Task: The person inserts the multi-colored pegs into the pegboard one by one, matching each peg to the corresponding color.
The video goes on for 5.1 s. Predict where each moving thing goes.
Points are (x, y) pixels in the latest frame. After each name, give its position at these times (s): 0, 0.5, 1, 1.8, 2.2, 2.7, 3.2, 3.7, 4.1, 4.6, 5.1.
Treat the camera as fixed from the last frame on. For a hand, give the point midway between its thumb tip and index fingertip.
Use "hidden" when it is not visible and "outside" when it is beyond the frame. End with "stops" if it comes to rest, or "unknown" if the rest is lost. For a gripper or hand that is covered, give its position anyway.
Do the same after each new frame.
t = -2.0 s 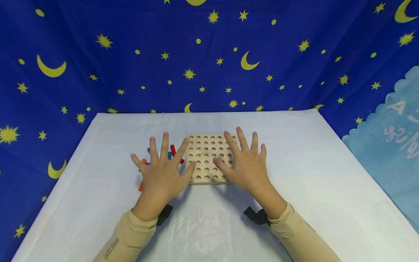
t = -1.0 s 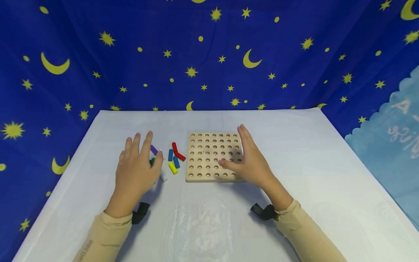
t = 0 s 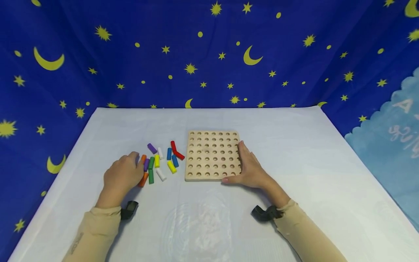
orange peg: (143, 159) (144, 158) (166, 139) (198, 125) (199, 128) stops
left hand: (138, 160) (141, 160) (167, 140) (197, 127) (198, 128) (200, 131) (194, 126) (162, 131) (147, 159) (145, 178) (149, 173)

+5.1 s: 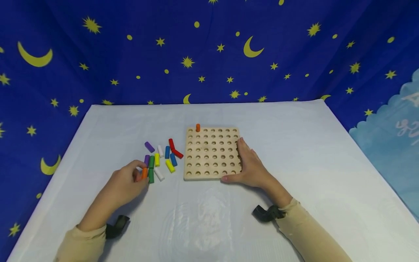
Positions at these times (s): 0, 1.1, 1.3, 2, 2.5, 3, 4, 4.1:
orange peg: (145, 172) (186, 124) (188, 123) (190, 126) stops
purple peg: (149, 147) (149, 147) (149, 147) (149, 147) (149, 147) (149, 147) (149, 139) (150, 137)
left hand: (146, 173) (186, 126) (188, 125) (191, 129) (185, 125) (145, 135) (150, 140) (151, 139)

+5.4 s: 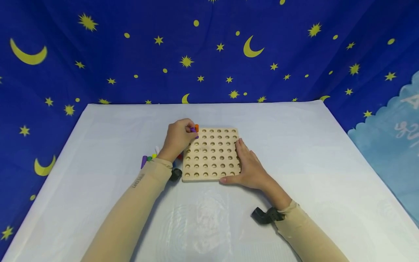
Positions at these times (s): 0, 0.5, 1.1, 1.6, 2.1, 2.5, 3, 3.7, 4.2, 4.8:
purple peg: (144, 162) (144, 162) (144, 161) (144, 161) (144, 158) (149, 148) (174, 134) (185, 130) (188, 133) (188, 134)
left hand: (195, 131) (197, 135) (168, 133) (143, 160) (144, 160) (150, 150) (174, 136) (186, 132) (188, 136) (174, 129)

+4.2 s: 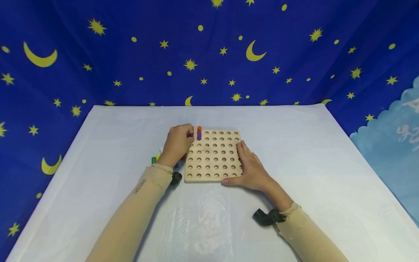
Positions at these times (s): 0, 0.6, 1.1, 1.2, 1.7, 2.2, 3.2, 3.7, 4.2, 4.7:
green peg: (146, 177) (146, 177) (146, 177) (146, 177) (147, 175) (153, 156) (194, 137) (198, 138) (200, 142) (199, 142)
left hand: (191, 137) (178, 130) (152, 149) (150, 158) (148, 176) (153, 157) (195, 138) (198, 141) (198, 143) (163, 145)

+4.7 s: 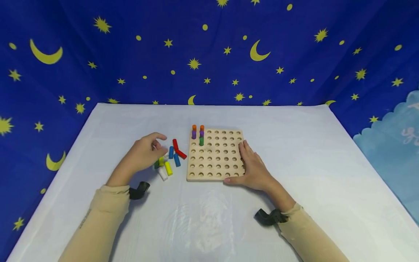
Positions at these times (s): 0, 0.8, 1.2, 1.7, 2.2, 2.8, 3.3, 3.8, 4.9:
green peg: (157, 164) (157, 157) (156, 152) (172, 142) (189, 139) (193, 139) stops
left hand: (166, 144) (158, 159) (157, 152) (172, 142) (190, 139) (193, 141) (190, 141) (165, 146) (164, 172)

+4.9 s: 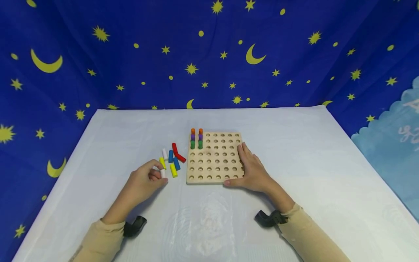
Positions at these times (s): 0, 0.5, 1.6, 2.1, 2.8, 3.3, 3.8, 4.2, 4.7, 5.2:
white peg: (163, 173) (170, 156) (199, 147) (202, 151) stops
white peg: (164, 154) (164, 154) (164, 154) (164, 154) (164, 154) (164, 154) (164, 153) (165, 151) (164, 146) (185, 145)
left hand: (164, 176) (170, 159) (199, 150) (200, 153) (196, 153) (163, 152) (161, 152) (164, 153) (165, 148) (185, 147)

